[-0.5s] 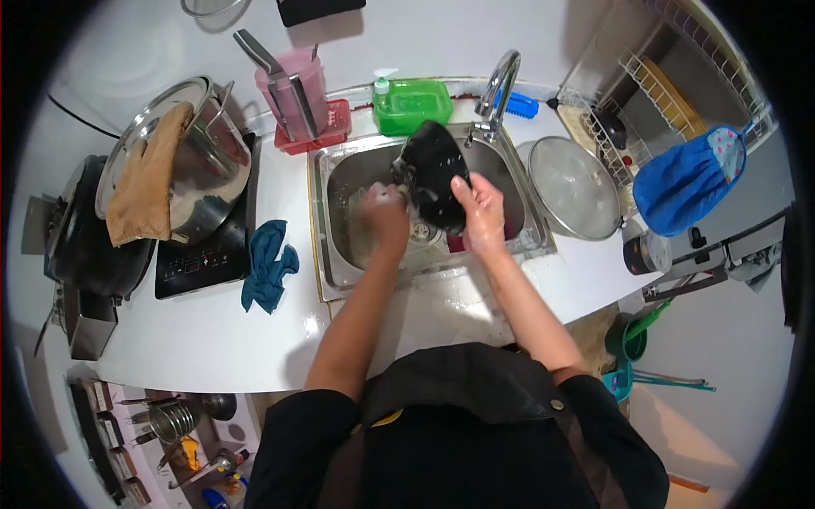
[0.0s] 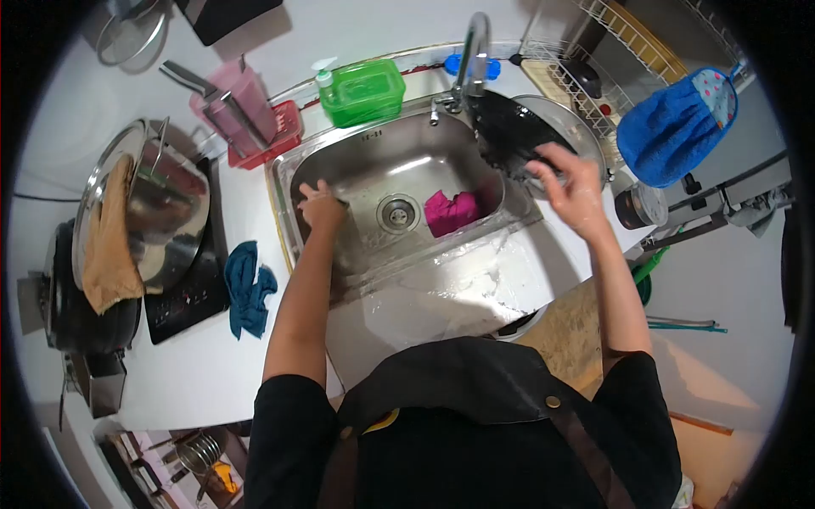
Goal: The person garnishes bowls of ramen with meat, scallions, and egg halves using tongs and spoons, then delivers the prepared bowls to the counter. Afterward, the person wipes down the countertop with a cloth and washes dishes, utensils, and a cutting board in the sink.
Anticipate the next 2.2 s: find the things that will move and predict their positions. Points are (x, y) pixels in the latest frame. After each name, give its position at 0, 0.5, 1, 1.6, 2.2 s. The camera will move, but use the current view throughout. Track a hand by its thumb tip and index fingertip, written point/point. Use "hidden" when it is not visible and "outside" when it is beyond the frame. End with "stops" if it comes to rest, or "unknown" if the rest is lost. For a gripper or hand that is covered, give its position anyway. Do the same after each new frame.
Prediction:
black bowl: (513, 134) (556, 145) stops
clear plastic container: (341, 235) (391, 182) (437, 169) (439, 156) (440, 156)
green and yellow sponge: (339, 204) (364, 174) (370, 128) (378, 82) (368, 88)
left hand: (339, 208)/(320, 187) (364, 182)/(362, 173) (422, 204)/(414, 183) (385, 90)/(379, 75) (435, 116)/(435, 108)
right hand: (531, 165)/(535, 153) (558, 173)/(557, 162) (452, 164)/(446, 147) (466, 150)/(440, 139) (455, 145)/(428, 149)

